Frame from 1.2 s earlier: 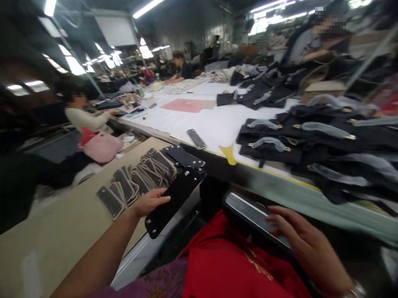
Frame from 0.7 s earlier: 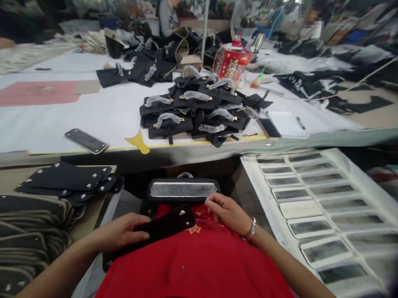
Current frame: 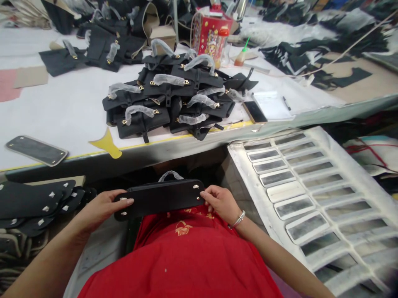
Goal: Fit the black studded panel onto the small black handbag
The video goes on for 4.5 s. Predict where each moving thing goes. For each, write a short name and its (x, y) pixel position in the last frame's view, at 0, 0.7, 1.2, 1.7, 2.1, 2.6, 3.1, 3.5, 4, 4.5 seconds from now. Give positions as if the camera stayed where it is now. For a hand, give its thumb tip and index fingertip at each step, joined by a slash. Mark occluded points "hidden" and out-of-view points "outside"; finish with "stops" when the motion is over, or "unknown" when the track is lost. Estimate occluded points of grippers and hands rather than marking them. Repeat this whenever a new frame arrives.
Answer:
black studded panel: (160, 199) (164, 196) (166, 195) (161, 195) (160, 194) (160, 196) (164, 196) stops
left hand: (135, 200)/(136, 200) (141, 196)/(137, 197) (128, 195)/(123, 192) (122, 194)/(119, 191) (127, 194)/(122, 188) (200, 209)/(199, 179) (201, 206)/(200, 181) (199, 201)/(198, 179) (200, 198)/(197, 181) (201, 200)/(197, 183)

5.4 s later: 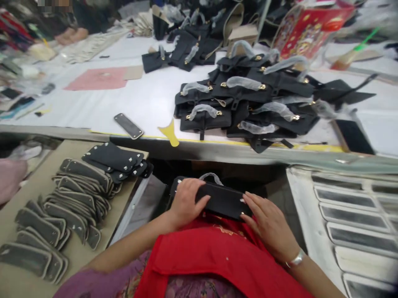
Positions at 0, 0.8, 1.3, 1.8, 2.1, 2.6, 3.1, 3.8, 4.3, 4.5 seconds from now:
black studded panel: (213, 199) (201, 195) (202, 192) (200, 191) (200, 193) (204, 193) stops
small black handbag: (212, 185) (202, 182) (202, 182) (203, 176) (204, 181) (205, 182) (205, 183) (205, 183) (208, 180) (208, 183)
left hand: (207, 196)/(205, 185) (172, 181)/(168, 185) (171, 183)/(166, 184) (172, 181)/(168, 181) (192, 205)/(194, 175) (195, 205)/(198, 179) (197, 212)/(197, 182) (199, 190)/(197, 182) (226, 219)/(228, 188) (245, 225)/(245, 193)
right hand: (243, 213)/(242, 197) (232, 208)/(234, 194) (171, 195)/(176, 174) (177, 201)/(182, 174) (205, 210)/(212, 179) (204, 209)/(213, 181) (203, 208)/(215, 188) (205, 190)/(214, 187) (239, 209)/(243, 195) (246, 207)/(244, 195)

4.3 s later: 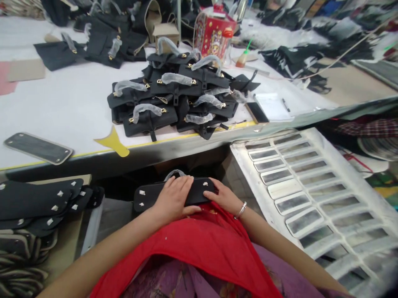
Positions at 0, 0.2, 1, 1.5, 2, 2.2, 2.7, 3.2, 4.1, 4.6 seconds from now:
small black handbag: (172, 179) (174, 181) (179, 183) (176, 183) (173, 185) (174, 185) (178, 185) (181, 186) (177, 175) (175, 175)
left hand: (197, 207)/(191, 179) (213, 204)/(206, 177) (211, 183)/(206, 183) (212, 182)/(210, 184) (210, 192)/(213, 182) (209, 202)/(210, 192) (206, 212)/(211, 206) (208, 210)/(209, 207) (206, 197)/(199, 175) (205, 196)/(199, 176)
right hand: (206, 193)/(205, 180) (210, 189)/(206, 179) (214, 195)/(211, 181) (212, 194)/(209, 181) (210, 189)/(204, 184) (209, 184)/(204, 184) (213, 193)/(208, 180) (214, 198)/(210, 182) (209, 188)/(214, 194) (208, 184)/(208, 180)

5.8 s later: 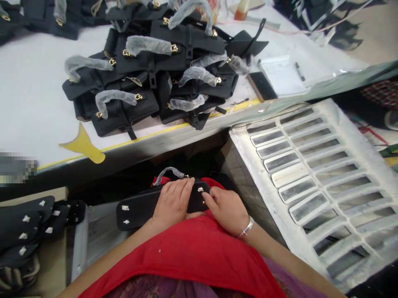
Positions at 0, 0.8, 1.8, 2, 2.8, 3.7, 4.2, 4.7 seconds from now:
black studded panel: (160, 204) (161, 207) stops
small black handbag: (163, 185) (165, 191) (168, 195) (167, 195) (166, 197) (163, 191) stops
left hand: (199, 206)/(194, 179) (203, 212)/(200, 183) (206, 214)/(204, 194) (205, 215)/(204, 194) (202, 213)/(208, 188) (203, 211)/(199, 187) stops
right hand: (205, 193)/(212, 203) (205, 198)/(214, 208) (207, 198)/(217, 208) (207, 201)/(215, 207) (207, 204)/(215, 210) (207, 190)/(201, 183) (206, 189)/(200, 181) (204, 186)/(197, 186)

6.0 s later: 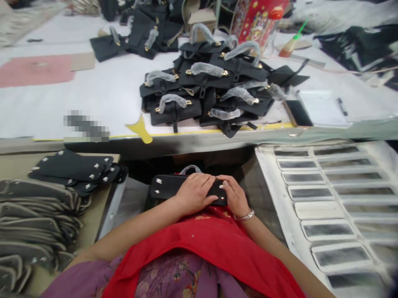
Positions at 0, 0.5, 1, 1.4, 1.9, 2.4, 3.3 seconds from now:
black studded panel: (187, 190) (183, 187) (178, 184) (181, 186) (179, 187) (182, 191) (187, 188)
left hand: (218, 199)/(216, 180) (148, 187)/(151, 179) (147, 184)/(149, 176) (149, 184)/(150, 178) (148, 183)/(150, 179) (152, 184)/(154, 178) (213, 208)/(216, 174)
right hand: (227, 182)/(219, 179) (166, 199)/(168, 175) (152, 192)/(154, 173) (152, 195)/(154, 175) (153, 175)/(156, 175) (168, 181)/(164, 175) (234, 194)/(229, 188)

